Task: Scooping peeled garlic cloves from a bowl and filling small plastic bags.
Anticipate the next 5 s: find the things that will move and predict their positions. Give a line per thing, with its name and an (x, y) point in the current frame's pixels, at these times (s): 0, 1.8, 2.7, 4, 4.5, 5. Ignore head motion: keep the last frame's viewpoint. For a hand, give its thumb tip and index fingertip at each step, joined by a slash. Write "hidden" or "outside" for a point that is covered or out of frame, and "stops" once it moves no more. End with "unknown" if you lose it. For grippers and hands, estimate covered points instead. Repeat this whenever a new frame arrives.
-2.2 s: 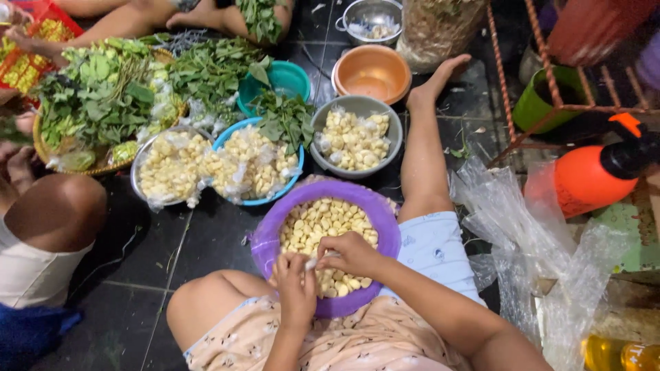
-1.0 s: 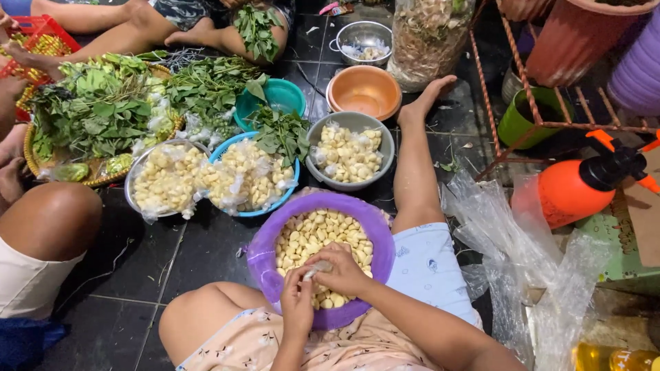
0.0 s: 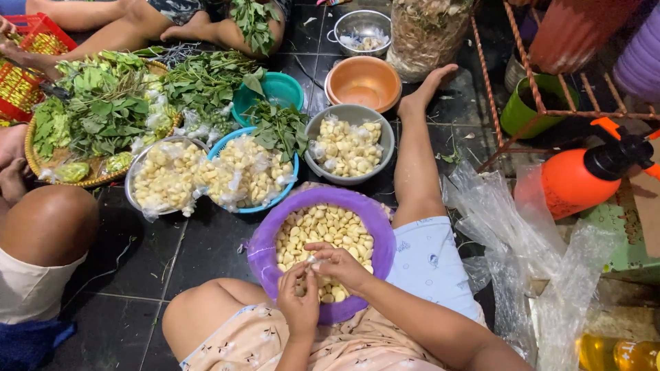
small clear plastic bag: hidden (324, 208) (298, 266) (318, 263) (313, 273) (329, 269)
left hand: (312, 276)/(309, 267) (329, 279)/(317, 262) (326, 288)/(324, 269) (324, 282)/(315, 264) (308, 274)/(302, 268) (335, 290)/(327, 281)
right hand: (315, 268)/(309, 267) (335, 265)/(336, 260) (332, 267)/(331, 251) (326, 268)/(326, 253) (324, 285)/(318, 267) (338, 261)/(330, 260)

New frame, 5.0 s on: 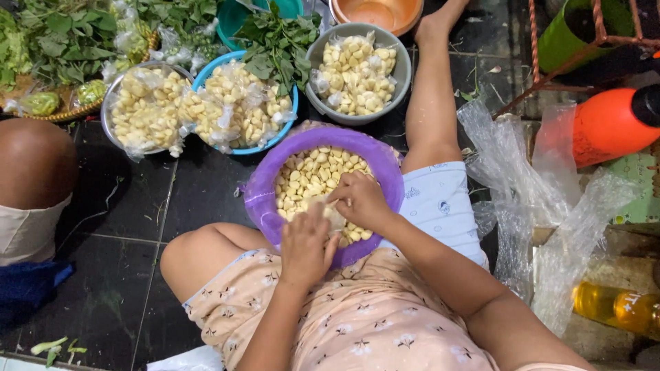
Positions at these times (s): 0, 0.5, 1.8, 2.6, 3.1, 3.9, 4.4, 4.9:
small clear plastic bag: (330, 213) (294, 196) (279, 200) (325, 211) (323, 208) (322, 200) (319, 201) (316, 202)
handful of peeled garlic cloves: hidden hidden hidden (328, 184) (325, 190) (324, 198) (319, 201) (317, 203)
left hand: (335, 235)/(327, 226) (301, 226)/(304, 214) (293, 222)/(291, 216) (336, 221)/(333, 216) (336, 223)/(335, 218) (328, 221)/(326, 218) (327, 221)/(326, 216) (322, 220)/(323, 218)
right hand: (339, 205)/(331, 204) (317, 166)/(315, 143) (306, 172)/(318, 166) (329, 153)/(320, 161) (325, 166)/(320, 171) (329, 176)/(330, 174) (326, 166)/(308, 185) (323, 192)/(325, 188)

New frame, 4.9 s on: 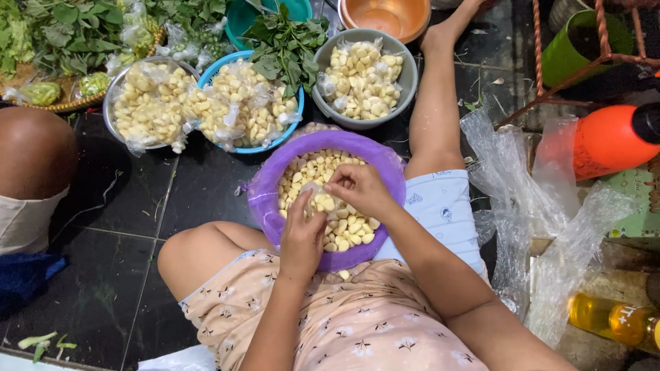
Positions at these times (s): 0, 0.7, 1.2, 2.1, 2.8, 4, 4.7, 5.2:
small clear plastic bag: (321, 201) (316, 200) (318, 199) (314, 199) (326, 204) (306, 183) (307, 184) (327, 187)
left hand: (325, 219)/(327, 217) (317, 216)/(320, 214) (320, 218)/(322, 216) (316, 221)/(318, 213) (325, 222)/(326, 222) (305, 200)/(308, 199) (313, 204)/(312, 200) (317, 204)/(321, 199)
right hand: (328, 191)/(331, 187) (347, 276)/(342, 269) (349, 286)/(337, 275) (345, 296)/(338, 273) (332, 196)/(332, 194) (343, 204)/(354, 169) (325, 216)/(332, 201) (354, 168)/(343, 176)

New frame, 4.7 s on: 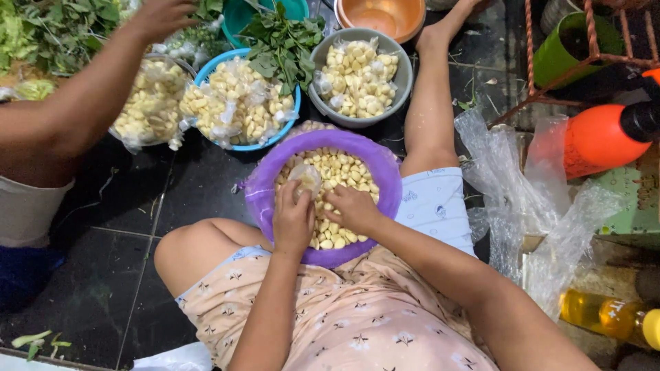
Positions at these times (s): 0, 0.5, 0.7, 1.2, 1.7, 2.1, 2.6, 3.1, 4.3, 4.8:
small clear plastic bag: (304, 181) (323, 184) (325, 185) (322, 184) (307, 179) (293, 191) (360, 175) (325, 228) (312, 237) (312, 236)
handful of peeled garlic cloves: hidden (349, 192) (356, 182) (328, 178) hidden hidden hidden hidden hidden hidden
left hand: (310, 202)/(309, 197) (314, 201)/(318, 197) (315, 200)/(318, 197) (323, 204)/(328, 203) (308, 200)/(312, 194) (334, 214)/(312, 187) (334, 250)/(342, 247) (297, 227)/(316, 230) (319, 254)/(326, 239) (305, 241)/(310, 228)
right hand: (322, 214)/(328, 199) (350, 166)/(340, 174) (361, 162)/(348, 170) (328, 170)/(315, 159) (313, 201)/(312, 182) (298, 213)/(314, 209) (329, 255)/(319, 216) (319, 249)/(323, 238) (323, 226)/(321, 221) (309, 245)/(308, 231)

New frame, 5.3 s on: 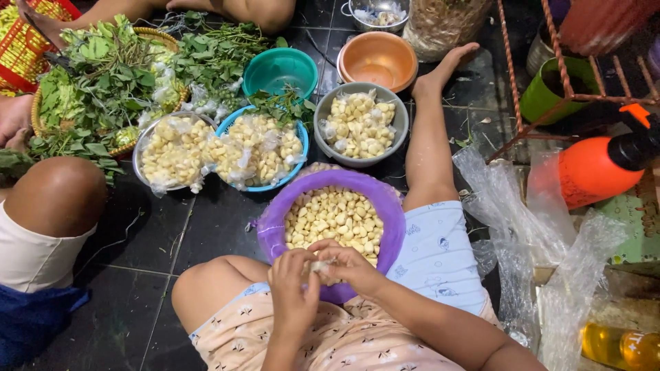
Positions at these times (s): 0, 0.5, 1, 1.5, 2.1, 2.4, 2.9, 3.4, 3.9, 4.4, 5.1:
small clear plastic bag: (320, 269) (322, 266) (319, 268) (346, 183) hidden hidden hidden hidden hidden hidden hidden
small clear plastic bag: hidden hidden hidden hidden hidden (411, 188) (298, 232) (326, 219) (325, 238) (321, 246) (325, 253)
left hand: (313, 273)/(314, 260) (323, 267)/(315, 258) (326, 270)/(324, 261) (299, 262)/(300, 252) (306, 268)/(308, 260) (335, 264)/(316, 236) (315, 255)/(317, 255) (320, 257)/(319, 250) (332, 264)/(331, 258) (320, 264)/(315, 251) (333, 273)/(334, 263)
right hand: (323, 270)/(319, 268) (326, 262)/(318, 258) (328, 260)/(314, 243) (369, 165)/(363, 166) (469, 204)/(475, 206) (385, 209)/(391, 195) (337, 255)/(332, 244) (334, 255)/(333, 239) (339, 249)/(344, 242) (330, 260)/(325, 241) (339, 259)/(331, 254)

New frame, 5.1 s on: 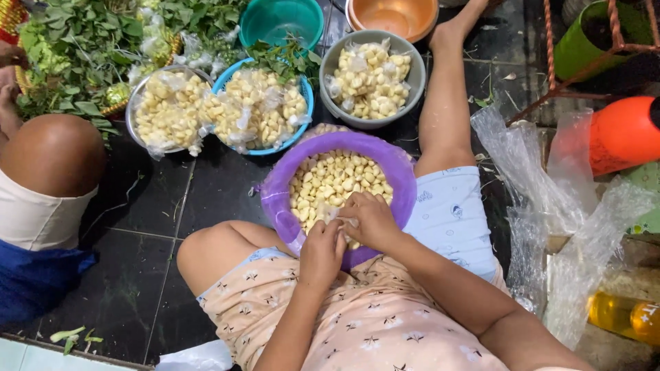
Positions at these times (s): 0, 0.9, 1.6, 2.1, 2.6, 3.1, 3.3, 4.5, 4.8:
small clear plastic bag: (335, 218) (300, 209) (292, 203) (333, 199) (339, 208) (336, 205) (340, 207) (332, 202) (312, 199)
handful of peeled garlic cloves: hidden hidden (343, 185) (366, 175) (348, 187) (337, 204) hidden hidden hidden
left hand: (342, 238)/(344, 229) (307, 227)/(309, 221) (304, 225)/(302, 218) (339, 218)/(338, 209) (350, 221)/(349, 215) (345, 222)/(346, 215) (348, 224)/(348, 221) (342, 220)/(341, 215) (323, 212)/(322, 210)
right hand: (349, 225)/(341, 219) (319, 213)/(319, 192) (334, 187)/(334, 180) (372, 153)/(357, 160) (351, 164)/(339, 170) (351, 179)/(345, 180) (351, 196)/(351, 193) (355, 173)/(346, 163) (347, 244)/(333, 191)

